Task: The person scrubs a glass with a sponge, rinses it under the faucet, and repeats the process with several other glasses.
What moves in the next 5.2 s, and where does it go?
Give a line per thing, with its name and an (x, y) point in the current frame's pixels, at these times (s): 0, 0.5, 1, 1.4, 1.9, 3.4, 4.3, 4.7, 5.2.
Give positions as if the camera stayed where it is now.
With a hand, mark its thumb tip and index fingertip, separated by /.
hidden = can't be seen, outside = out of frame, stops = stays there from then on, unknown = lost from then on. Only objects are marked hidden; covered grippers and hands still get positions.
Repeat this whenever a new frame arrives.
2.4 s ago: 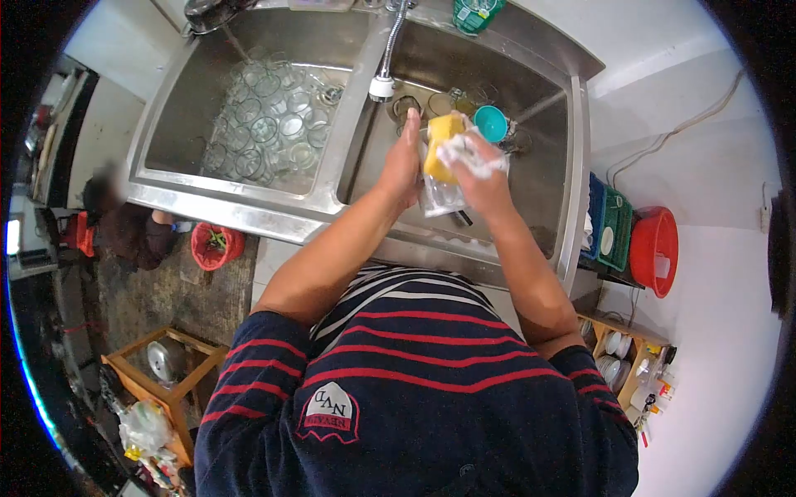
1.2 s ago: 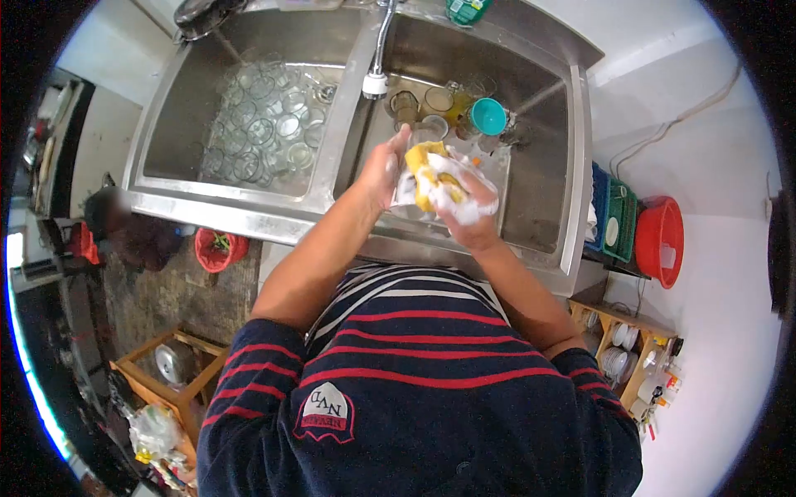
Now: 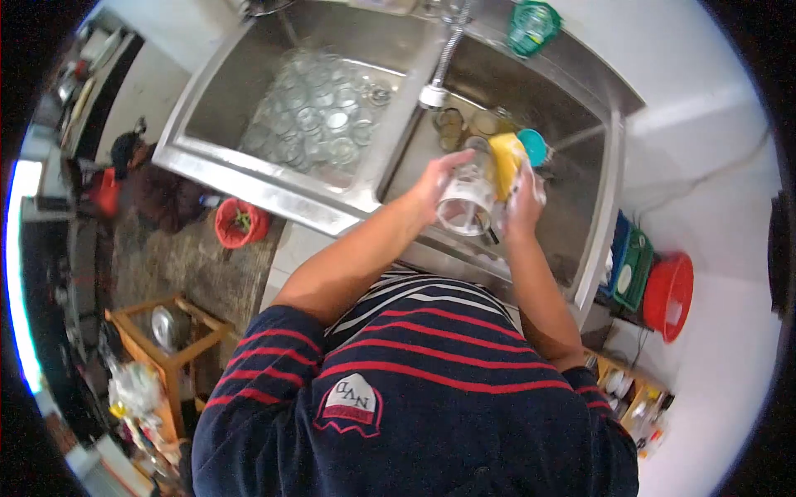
yellow sponge: (505, 162) (499, 152) (496, 150) (487, 163) (499, 166) (463, 173) (467, 155) (463, 148) (461, 142)
tall clear glass: (469, 193) (467, 199) (466, 194) (457, 180) (465, 158) (455, 153) (478, 162) stops
left hand: (467, 147)/(485, 167) (471, 151)/(489, 172) (468, 148)/(491, 165) (455, 134)/(479, 149) (462, 121)/(472, 129) (445, 109)/(459, 116) (473, 118)/(484, 127) (467, 113)/(478, 125) (467, 115)/(477, 123)
right hand: (522, 164)/(517, 159) (507, 159)/(513, 144) (503, 160)/(506, 143) (483, 185)/(496, 153) (496, 169)/(512, 155) (472, 197)/(484, 164) (477, 210)/(474, 175) (467, 205)/(470, 178) (468, 188)/(470, 169)

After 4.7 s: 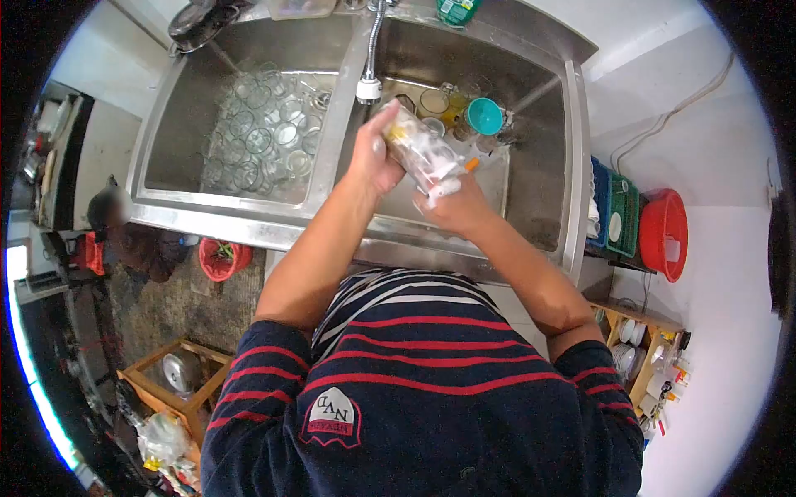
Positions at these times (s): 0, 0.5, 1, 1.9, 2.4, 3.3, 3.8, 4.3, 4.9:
yellow sponge: (404, 135) (402, 129) (390, 138) (248, 154) (276, 89) (348, 166) (387, 192) (478, 159) (518, 142)
tall clear glass: (417, 147) (417, 142) (403, 141) (235, 157) (201, 115) (298, 174) stops
left hand: (397, 99)/(413, 108) (399, 100)/(413, 105) (376, 105)/(386, 104) (201, 151)/(243, 139) (197, 124)/(214, 109) (288, 188)/(306, 153) (295, 190)/(311, 164) (294, 173)/(301, 142) (405, 114)/(397, 117)
right hand: (421, 192)/(419, 164) (420, 175)/(418, 154) (403, 168)/(400, 138) (250, 167)/(253, 148) (271, 89)/(291, 77) (350, 165)/(366, 159) (399, 190)/(411, 187) (493, 155)/(500, 155) (523, 138)/(526, 138)

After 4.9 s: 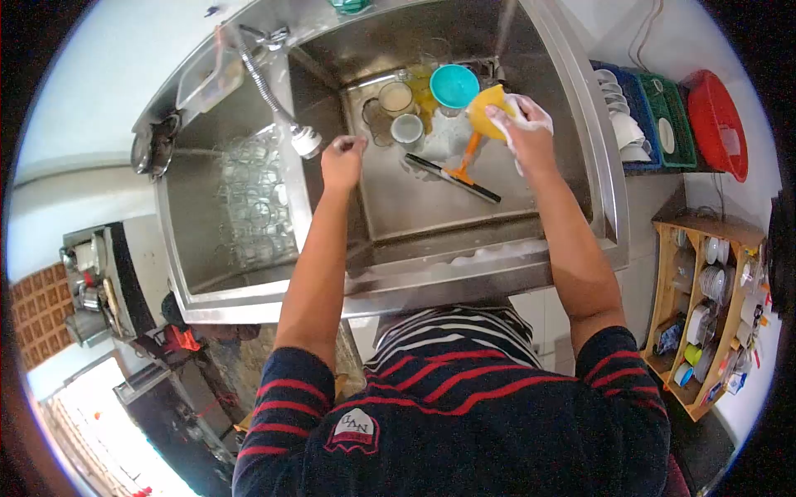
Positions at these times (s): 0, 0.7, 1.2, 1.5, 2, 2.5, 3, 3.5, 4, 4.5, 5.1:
yellow sponge: (489, 112) (494, 109) (492, 107) (489, 108) (488, 113) (478, 123) (509, 39) outside stops
tall clear glass: (377, 122) (371, 137) (365, 139) (370, 148) (380, 160) (387, 153) (381, 146) (367, 142) (354, 151) (361, 158) (375, 177)
left hand: (361, 137)/(358, 141) (372, 119)/(376, 126) (380, 151)/(372, 139) (388, 158)/(373, 142) (348, 140)/(382, 140) (357, 132)/(389, 133) (347, 124)/(382, 126) (332, 131)/(365, 129) (333, 147)/(360, 140) (342, 152)/(366, 147) (347, 169)/(370, 164)
right hand: (491, 105)/(499, 99) (497, 100)/(502, 94) (498, 100)/(506, 93) (494, 102)/(501, 97) (488, 106)/(495, 102) (489, 106)/(494, 108) (512, 35)/(521, 29) outside (291, 13)/(291, 27) (295, 29)/(288, 20) (342, 154)/(343, 144)

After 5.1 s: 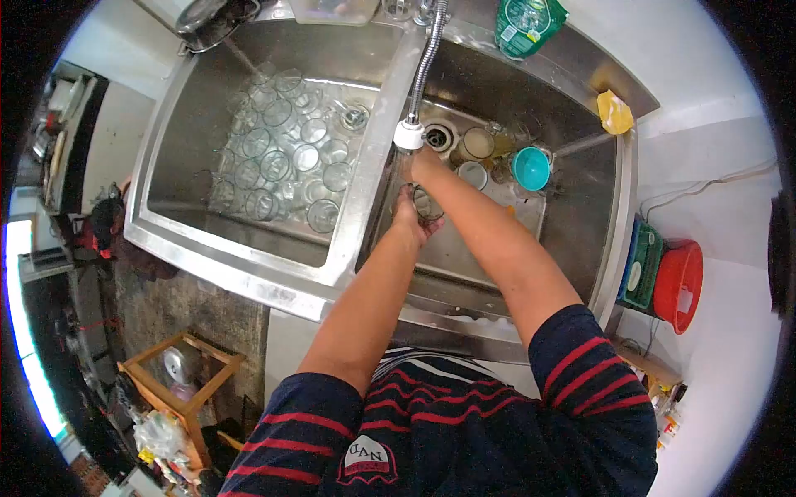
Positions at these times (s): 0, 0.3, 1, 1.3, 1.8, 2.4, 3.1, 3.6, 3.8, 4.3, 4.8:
tall clear glass: (425, 203) (426, 205) (418, 183) (423, 181) (425, 176) (435, 184) (422, 189) (419, 204) (431, 204) (441, 211) (440, 214)
flexible faucet with white spray head: (409, 134) (409, 134) (432, 134) (430, 137) (434, 138) (438, 139) (415, 136) stops
left hand: (406, 180)/(424, 187) (405, 178)/(425, 188) (395, 167)/(421, 173) (404, 161)/(428, 168) (409, 159)/(428, 161) (416, 164)/(438, 166) (447, 203)/(431, 204) (450, 222)/(407, 193) (447, 219)/(410, 176) (452, 228)/(427, 178) (457, 234)/(433, 187)
right hand: (393, 157)/(396, 148) (407, 168)/(406, 158) (422, 123)/(428, 114) (424, 121)/(428, 112) (428, 123)/(429, 122) (432, 123)/(430, 124) (455, 113)/(435, 125) (410, 141)/(413, 147) (432, 142)/(431, 146) (440, 15)/(447, 4) (441, 12)/(437, 21)

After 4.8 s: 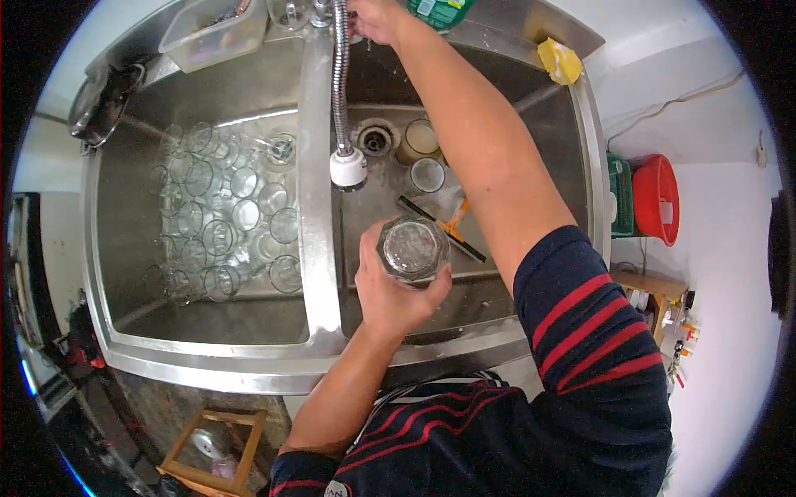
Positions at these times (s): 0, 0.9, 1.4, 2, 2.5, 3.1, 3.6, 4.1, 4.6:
yellow sponge: (560, 61) (557, 65) (525, 218) (493, 216) (448, 181) (462, 195) (470, 217) (444, 189) (467, 192)
tall clear glass: (413, 250) (422, 248) (481, 215) (485, 213) (474, 201) (467, 206) (474, 218) (466, 209) (470, 212)
chrome tap handle: (350, 17) (400, 18) (438, 22) hidden hidden hidden hidden hidden hidden
left hand: (438, 265)/(395, 222) (446, 254)/(419, 228) (472, 184)/(488, 189) (486, 189)/(492, 196) (484, 188)/(477, 185) (459, 170)/(472, 170) (458, 175)/(470, 167) (468, 176)/(467, 171) (469, 181)/(478, 170)
right hand: (340, 4)/(339, 16) (558, 64)/(567, 59) (554, 233)/(553, 214) (509, 231)/(517, 227) (476, 245)/(471, 209) (485, 282)/(466, 219) (536, 248)/(490, 215) (446, 279)/(455, 217) (489, 290)/(466, 214)

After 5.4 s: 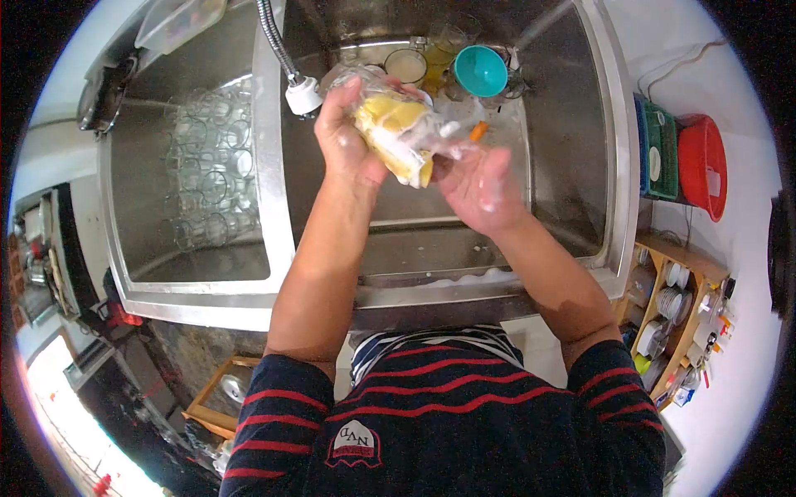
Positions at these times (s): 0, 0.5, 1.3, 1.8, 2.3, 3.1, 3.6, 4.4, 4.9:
yellow sponge: (393, 133) (402, 117) (398, 114) (392, 107) (398, 113) (395, 124) (402, 110) (409, 113) (399, 126)
tall clear glass: (383, 118) (408, 123) (422, 123) (410, 129) (423, 127) (399, 125) (403, 121) (409, 118) (402, 127)
left hand: (348, 75)/(390, 72) (382, 79)/(408, 78) (400, 86)/(420, 80) (395, 89)/(420, 85) (396, 86)/(419, 81) (388, 77)/(413, 82) (384, 83)/(410, 79) (388, 70)/(412, 79) (380, 77)/(412, 84)
right hand: (498, 149)/(435, 140) (435, 170)/(411, 128) (404, 195)/(402, 129) (458, 157)/(410, 129) (412, 185)/(412, 118) (398, 212)/(415, 162) (412, 191)/(401, 148) (418, 208)/(415, 139) (399, 204)/(404, 150)

